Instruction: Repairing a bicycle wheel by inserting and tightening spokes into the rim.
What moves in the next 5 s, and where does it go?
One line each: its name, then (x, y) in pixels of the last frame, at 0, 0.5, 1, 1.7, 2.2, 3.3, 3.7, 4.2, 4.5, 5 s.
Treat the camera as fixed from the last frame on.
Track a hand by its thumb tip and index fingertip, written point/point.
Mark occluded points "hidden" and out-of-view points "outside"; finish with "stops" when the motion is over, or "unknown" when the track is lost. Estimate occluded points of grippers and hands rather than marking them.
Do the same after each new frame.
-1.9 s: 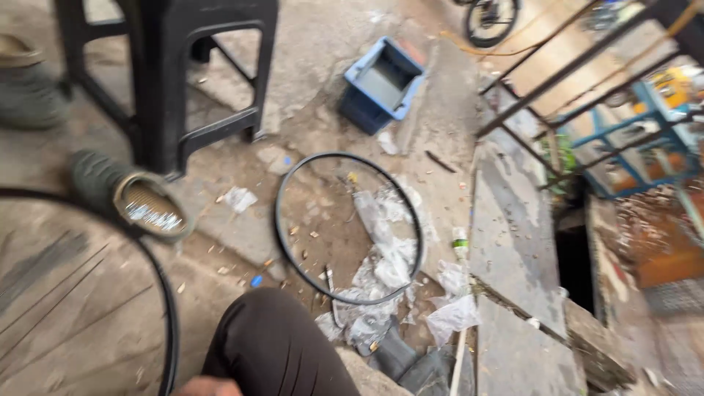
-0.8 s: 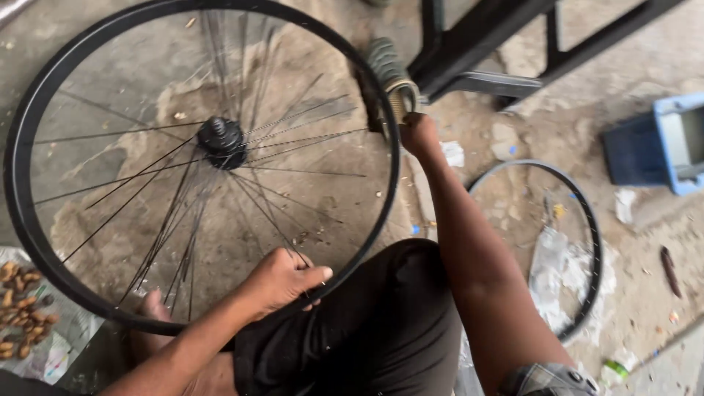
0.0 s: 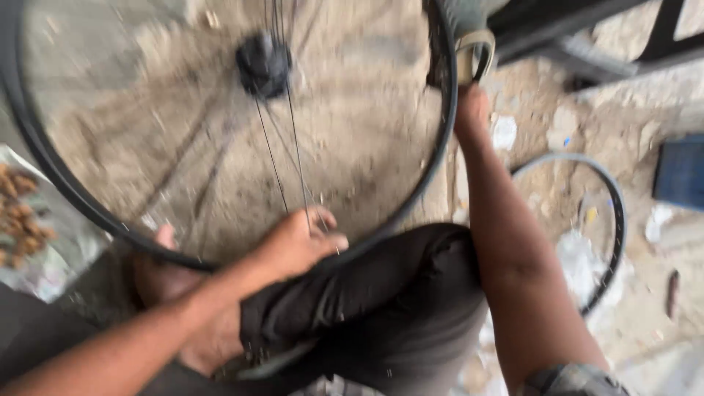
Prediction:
black bicycle wheel with hub and spokes: (262, 68) (274, 96) (267, 107) (263, 101) (261, 94) (269, 81) (284, 77) (287, 78) (288, 89) (270, 88)
left hand: (339, 244)/(330, 232) (307, 258)/(302, 257) (355, 231)/(350, 237) (357, 223)/(351, 230) (361, 218)/(355, 225) (367, 229)/(357, 225) (370, 230)/(355, 229) (368, 231)/(351, 231) (352, 243)/(332, 244) (175, 260)/(207, 243)
right hand: (454, 93)/(453, 96) (452, 97)/(453, 100) (453, 95)/(450, 94) (510, 124)/(509, 122) (367, 264)/(374, 266) (365, 249)/(365, 244) (360, 250)/(362, 246) (359, 258)/(361, 252) (391, 278)/(400, 248) (269, 288)/(252, 257)

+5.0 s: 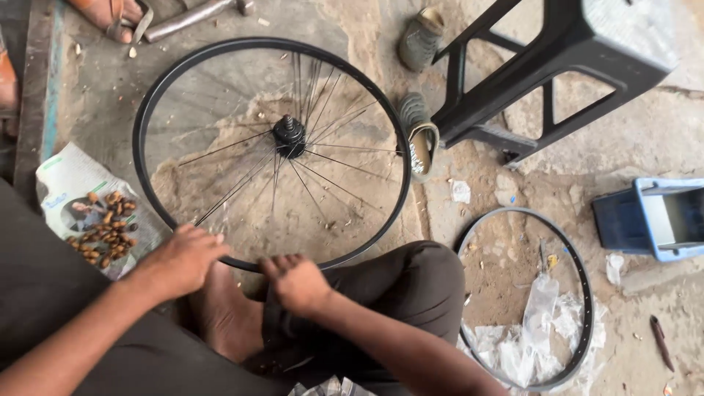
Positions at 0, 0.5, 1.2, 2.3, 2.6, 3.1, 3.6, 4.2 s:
black bicycle wheel with hub and spokes: (286, 141) (278, 147) (285, 142) (279, 165) (275, 163) (278, 151) (270, 141) (268, 130)
left hand: (210, 261)/(234, 251) (299, 194)/(298, 193) (305, 188)/(311, 193) (328, 220)/(336, 222) (340, 223)/(345, 231) (345, 210)/(348, 220) (347, 214)/(350, 222) (348, 219)/(334, 231)
right hand: (279, 285)/(267, 259) (325, 169)/(317, 164) (363, 148)/(361, 158) (422, 129)/(423, 134) (417, 141)/(413, 145) (366, 239)/(368, 235) (363, 236)/(365, 234) (357, 231)/(358, 226)

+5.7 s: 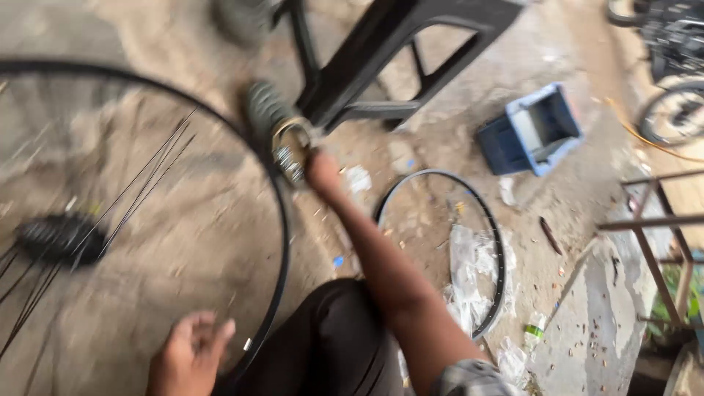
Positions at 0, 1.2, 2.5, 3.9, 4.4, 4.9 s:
black bicycle wheel with hub and spokes: (68, 240) (45, 210) (20, 217) hidden hidden (52, 235)
left hand: (234, 329)/(215, 328) (209, 305)/(213, 308) (231, 322)/(224, 320) unknown
right hand: (312, 157)/(306, 149) (244, 335)/(247, 331) (234, 344)/(234, 341) unknown

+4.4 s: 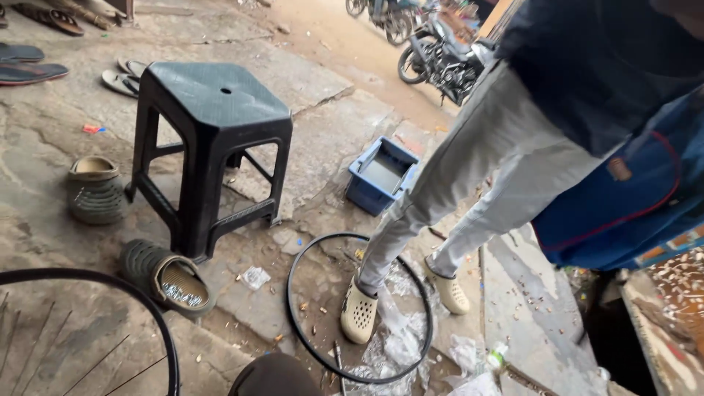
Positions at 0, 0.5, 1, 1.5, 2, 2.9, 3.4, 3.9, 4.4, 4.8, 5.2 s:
black bicycle wheel with hub and spokes: hidden outside (43, 383) (33, 393) outside outside outside outside outside outside (40, 394)

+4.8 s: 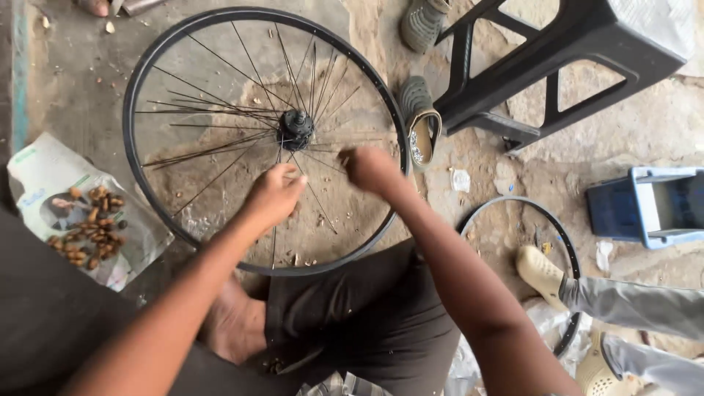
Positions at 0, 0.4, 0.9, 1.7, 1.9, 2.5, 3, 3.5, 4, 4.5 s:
black bicycle wheel with hub and spokes: (292, 131) (294, 128) (293, 127) (296, 127) (298, 133) (283, 123) (283, 146) (269, 154) (272, 148) (275, 140)
small silver spoke nipple: hidden hidden hidden hidden hidden hidden hidden (375, 243) (372, 229) (375, 227)
left hand: (301, 179)/(296, 169) (314, 174)/(315, 181) (308, 176)/(304, 169) (321, 184)/(325, 182) (327, 183)/(322, 166) (330, 189)/(325, 184) (345, 226)/(355, 227) (358, 208)/(367, 219) stops
right hand: (339, 167)/(334, 162) (324, 135)/(320, 139) (348, 120)/(347, 129) (429, 138)/(428, 138) (422, 144)/(425, 146) (433, 133)/(427, 130) (427, 186)/(422, 180) (377, 250)/(377, 244) (376, 233)/(384, 227) (375, 232)/(385, 225)

